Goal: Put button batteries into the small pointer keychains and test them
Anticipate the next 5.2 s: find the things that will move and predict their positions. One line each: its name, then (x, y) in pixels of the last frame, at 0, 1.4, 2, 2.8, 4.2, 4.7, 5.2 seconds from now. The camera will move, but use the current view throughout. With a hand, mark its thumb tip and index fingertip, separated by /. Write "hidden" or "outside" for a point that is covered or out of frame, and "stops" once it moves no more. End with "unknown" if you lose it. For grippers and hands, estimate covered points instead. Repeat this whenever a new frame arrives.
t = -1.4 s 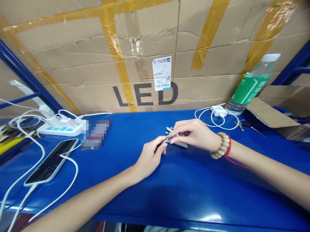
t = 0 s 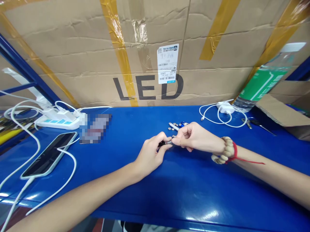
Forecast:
black pointer keychain with silver end: (165, 143) (164, 141) (161, 136) (164, 138) (161, 136) (158, 134) (161, 137)
left hand: (170, 143)/(168, 147) (169, 139)/(172, 145) (164, 136)/(167, 141) (165, 139)/(167, 142) (165, 134)/(171, 133) (164, 132)/(165, 141) (167, 134)/(170, 144)
right hand: (170, 143)/(179, 146) (171, 137)/(174, 136) (167, 133)/(170, 132) (168, 137)/(172, 138) (165, 133)/(178, 137) (167, 131)/(162, 130) (173, 132)/(164, 132)

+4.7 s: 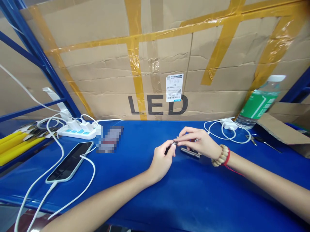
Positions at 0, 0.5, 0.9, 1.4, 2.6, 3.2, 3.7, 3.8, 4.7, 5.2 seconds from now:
black pointer keychain with silver end: (170, 146) (173, 149) (175, 151) (176, 151) (175, 153) (173, 151) (173, 148) (173, 148) (176, 148) (176, 152)
left hand: (175, 144)/(176, 153) (178, 147)/(181, 155) (179, 148)/(183, 157) (180, 149)/(184, 157) (178, 153)/(176, 157) (177, 151)/(176, 155) (178, 148)/(182, 148) (178, 147)/(181, 148) (178, 148)/(180, 152) (180, 151)/(179, 155)
right hand: (179, 144)/(173, 142) (183, 145)/(175, 145) (183, 148)/(181, 148) (183, 150)/(182, 148) (181, 154)/(183, 154) (177, 149)/(183, 154) (178, 145)/(183, 148) (178, 145)/(180, 145) (181, 148)/(182, 147) (181, 153)/(185, 152)

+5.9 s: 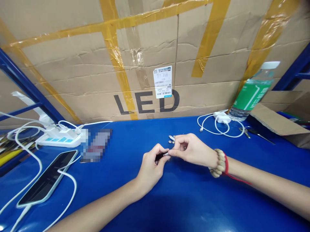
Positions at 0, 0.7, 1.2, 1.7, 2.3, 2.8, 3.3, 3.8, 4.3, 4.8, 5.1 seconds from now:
left hand: (168, 155)/(167, 158) (169, 156)/(175, 152) (168, 152)/(171, 149) (171, 153)/(174, 156) (171, 157)/(172, 162) (170, 157)/(174, 154) (168, 150)/(170, 150) (168, 152)/(171, 151) (168, 153)/(173, 158) stops
right hand: (167, 151)/(177, 155) (166, 153)/(180, 158) (173, 135)/(179, 142) (172, 152)/(172, 148) (170, 156)/(176, 157) (168, 160)/(181, 164) (168, 149)/(170, 145) (167, 151)/(170, 150) (170, 153)/(173, 151) (168, 157)/(176, 158) (169, 156)/(177, 157)

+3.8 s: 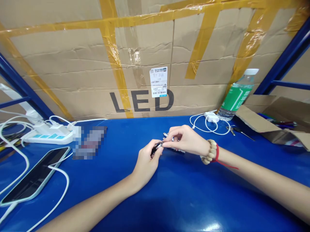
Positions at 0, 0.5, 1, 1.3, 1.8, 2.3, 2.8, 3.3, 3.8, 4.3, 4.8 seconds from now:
black pointer keychain with silver end: (156, 148) (159, 147) (160, 150) (160, 150) (159, 150) (159, 149) (158, 149) (156, 147) (156, 150) (164, 159) (165, 156)
left hand: (162, 146)/(165, 146) (162, 148)/(166, 152) (163, 150)/(166, 151) (163, 151)/(165, 152) (164, 150)/(165, 152) (163, 148)/(170, 148) (163, 148)/(169, 150) (161, 144)/(165, 150) (161, 145)/(165, 153) (173, 158)/(175, 166) (172, 156)/(176, 160)
right hand: (162, 145)/(164, 145) (164, 146)/(167, 145) (163, 150)/(170, 151) (163, 150)/(170, 151) (162, 146)/(169, 152) (161, 147)/(168, 153) (159, 147)/(170, 153) (159, 142)/(161, 137) (166, 145)/(161, 145) (181, 155)/(174, 157) (173, 157)/(172, 156)

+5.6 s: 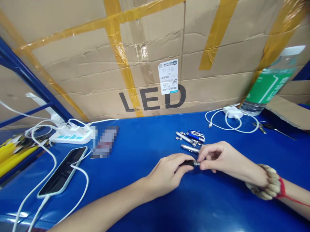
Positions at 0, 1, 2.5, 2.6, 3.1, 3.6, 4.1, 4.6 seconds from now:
black pointer keychain with silver end: (189, 163) (182, 155) (187, 163) (187, 164) (184, 159) (181, 155) stops
left hand: (192, 167)/(199, 165) (185, 156)/(193, 156) (187, 164)/(192, 165) (188, 164)/(197, 161) (188, 160)/(193, 157) (184, 154)/(192, 154) (185, 156)/(190, 158) (187, 158)/(191, 155)
right hand: (196, 167)/(197, 165) (194, 158)/(189, 154) (191, 168)/(198, 169) (190, 169)/(199, 171) (188, 157)/(196, 166) (189, 156)/(188, 154) (189, 159)/(187, 154) (190, 159)/(187, 155)

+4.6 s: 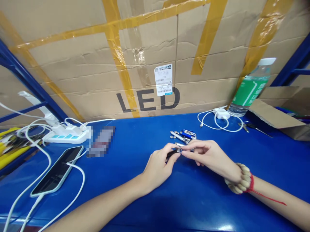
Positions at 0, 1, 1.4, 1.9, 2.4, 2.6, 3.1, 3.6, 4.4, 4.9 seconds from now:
black pointer keychain with silver end: (174, 152) (177, 155) (178, 157) (181, 158) (178, 152) (175, 150) (178, 154) (180, 160) (182, 158) (175, 153)
left hand: (179, 153)/(182, 150) (179, 156)/(181, 157) (178, 157)/(179, 162) (181, 159)/(190, 154) (177, 154)/(182, 154) (175, 151)/(180, 155) (177, 157)/(183, 160) (180, 160)/(180, 165) (180, 158)/(190, 156) (178, 154)/(183, 154)
right hand: (181, 153)/(179, 151) (183, 154)/(184, 156) (182, 156)/(189, 161) (182, 161)/(193, 163) (181, 153)/(184, 154) (183, 153)/(180, 149) (183, 155)/(182, 156) (184, 159)/(189, 165) (178, 161)/(193, 172) (180, 156)/(183, 157)

